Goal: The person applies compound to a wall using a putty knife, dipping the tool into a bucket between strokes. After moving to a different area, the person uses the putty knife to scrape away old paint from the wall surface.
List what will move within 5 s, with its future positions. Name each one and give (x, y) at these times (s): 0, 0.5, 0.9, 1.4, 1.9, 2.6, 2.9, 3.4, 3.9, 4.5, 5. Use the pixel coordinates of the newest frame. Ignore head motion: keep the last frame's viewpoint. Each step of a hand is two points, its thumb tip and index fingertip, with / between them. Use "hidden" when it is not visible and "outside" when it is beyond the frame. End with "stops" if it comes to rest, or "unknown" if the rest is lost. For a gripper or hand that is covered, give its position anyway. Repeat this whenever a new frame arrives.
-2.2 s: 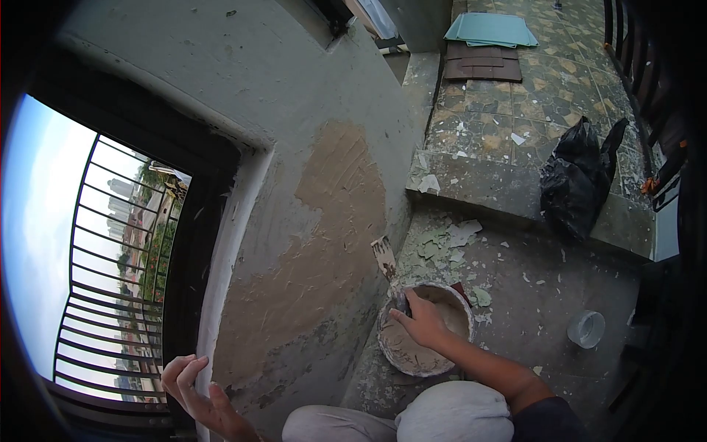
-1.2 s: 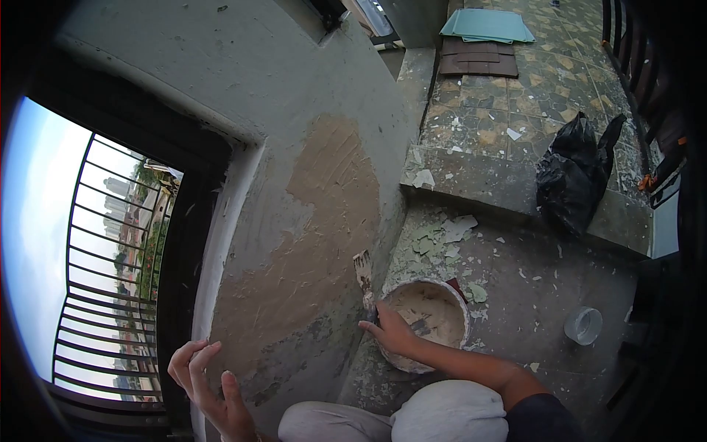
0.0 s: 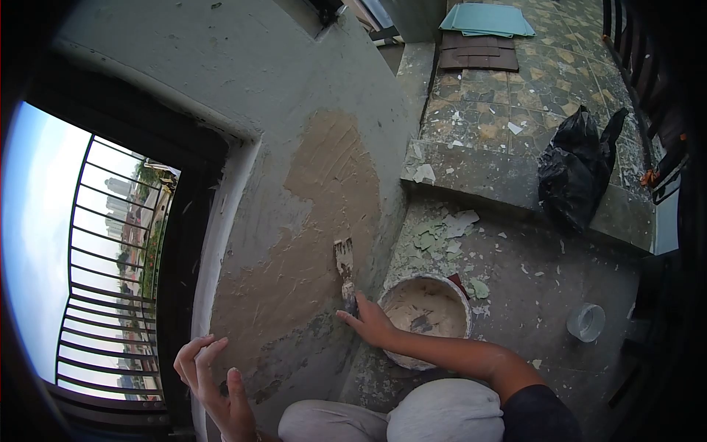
putty knife with gray handle: (347, 278) (352, 323) (372, 298) (346, 315) (371, 335) (405, 337) (402, 334) (400, 336) (389, 315) (360, 326) (350, 296)
left hand: (236, 369)/(220, 343) (242, 364)/(227, 338) (254, 365)/(239, 347) (261, 365)/(246, 345) (263, 382)/(249, 352) (359, 354)/(367, 343) (356, 349)/(364, 337) (357, 344)/(366, 331) (350, 350)/(343, 358) (346, 350)/(336, 358) (344, 354)/(333, 360)
right hand: (340, 312)/(357, 301) (351, 353)/(366, 342) (369, 332)/(382, 321) (345, 346)/(357, 334) (374, 364)/(385, 351) (412, 344)/(401, 354) (410, 342)/(398, 351) (414, 341)/(397, 353) (383, 330)/(391, 306) (367, 357)/(375, 335) (350, 330)/(363, 318)

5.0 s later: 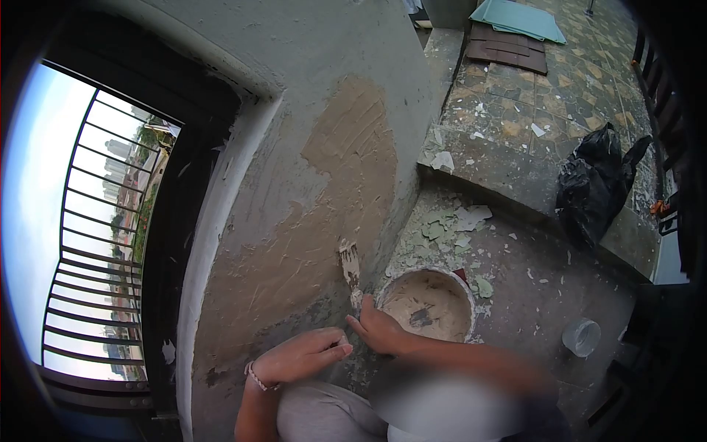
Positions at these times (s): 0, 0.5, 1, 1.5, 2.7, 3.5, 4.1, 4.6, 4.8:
putty knife with gray handle: (353, 282) (360, 278) (348, 314) (346, 282) (353, 314) (343, 325) (438, 286) (415, 325) (406, 328)
left hand: (349, 349)/(334, 354) (347, 350)/(333, 354) (343, 356)/(333, 360) (347, 360)/(334, 363) (346, 363)/(341, 363) (346, 373)/(353, 367) (349, 350)/(352, 337) (334, 340)/(343, 337) (335, 338)/(343, 336)
right hand: (351, 318)/(365, 306) (352, 310)/(369, 298) (348, 342)/(363, 329) (340, 313)/(357, 298) (347, 343)/(362, 334) (342, 354)/(356, 342) (441, 315)/(445, 312) (417, 337)/(431, 341) (409, 342)/(421, 345)

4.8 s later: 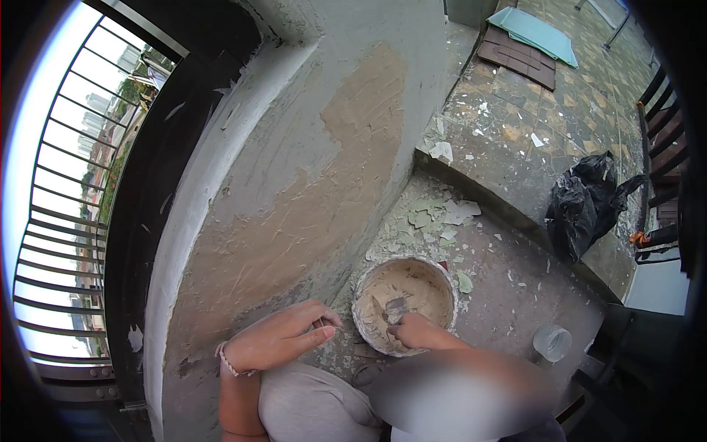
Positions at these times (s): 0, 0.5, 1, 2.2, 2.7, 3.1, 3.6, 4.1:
putty knife with gray handle: (387, 317) (412, 290) (395, 221) (388, 223) (361, 249) (376, 211) (366, 243) (379, 249)
left hand: (331, 330)/(335, 326) (332, 325)/(336, 322) (350, 338)/(357, 333) (342, 312)/(343, 311) stops
right hand: (390, 332)/(401, 335) (417, 304)/(409, 312) (389, 247)/(399, 242) (371, 250)/(389, 244) (350, 280)/(368, 269) (357, 240)/(377, 234) (353, 270)/(369, 266) (367, 272)/(382, 266)

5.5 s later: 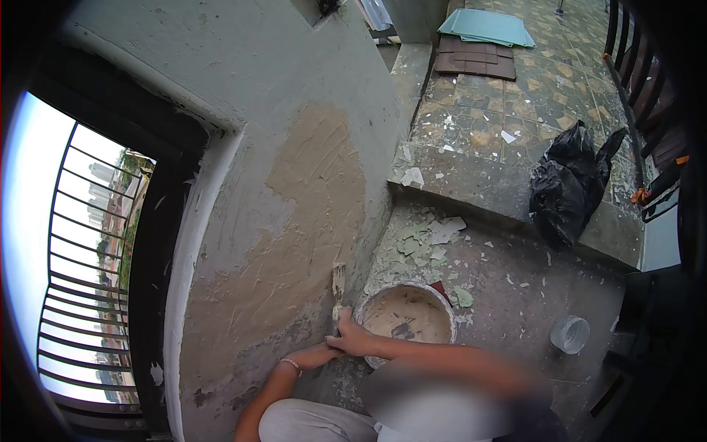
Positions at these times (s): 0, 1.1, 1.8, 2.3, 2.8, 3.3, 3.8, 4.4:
putty knife with gray handle: (338, 301) (344, 316) (346, 320) (343, 288) (350, 350) (415, 334) (388, 344) (387, 339)
left hand: (342, 355)/(346, 352) (341, 384)/(349, 372) (339, 384)/(346, 378) (344, 379)/(352, 372) (344, 373)/(350, 365) (345, 370)/(349, 349) (346, 376)/(357, 343) (345, 377)/(356, 345)
right hand: (327, 338)/(348, 311) (330, 348)/(349, 328) (329, 354)/(348, 336) (325, 324)/(346, 306) (363, 387)/(366, 377) (429, 350)/(436, 348) (404, 352)/(406, 350) (390, 339)/(405, 338)

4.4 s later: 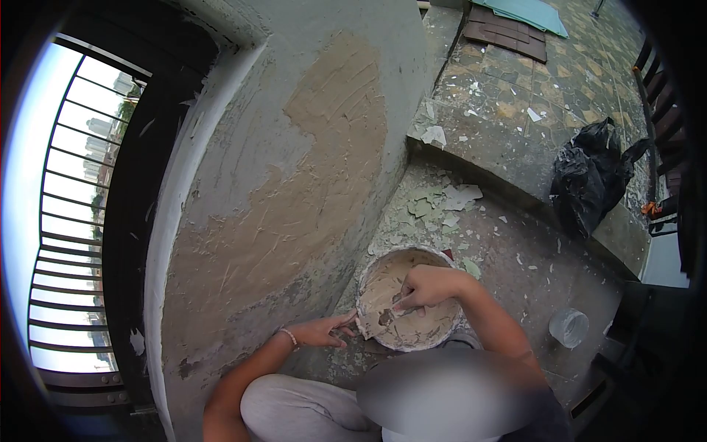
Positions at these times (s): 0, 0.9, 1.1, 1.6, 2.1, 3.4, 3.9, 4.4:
putty knife with gray handle: (395, 307) (393, 303) (395, 302) (407, 296) (400, 306) hidden hidden hidden
right hand: (399, 308)/(414, 308) (392, 304)/(410, 305) (396, 304)/(415, 307) (414, 295)/(428, 298) (410, 305)/(428, 306) unknown

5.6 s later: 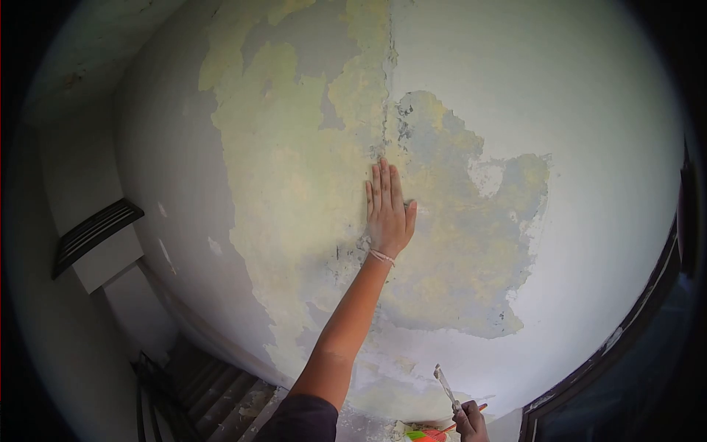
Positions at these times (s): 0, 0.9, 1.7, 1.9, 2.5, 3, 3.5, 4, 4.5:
putty knife with gray handle: (452, 399) (428, 402) (391, 299) (387, 278) (382, 273) (397, 283) (405, 289) (388, 278) (375, 286)
left hand: (414, 198)/(391, 167) (363, 301)/(369, 279) (357, 336)/(356, 306) (354, 339)/(356, 311) (364, 342)/(359, 314) stops
right hand: (460, 411)/(459, 416) (428, 416)/(437, 412) (409, 321)/(400, 307) (408, 301)/(397, 287) (404, 295)/(392, 282) (414, 303)/(404, 291) (421, 310)/(412, 297) (408, 296)/(396, 288) (396, 304)/(387, 299)

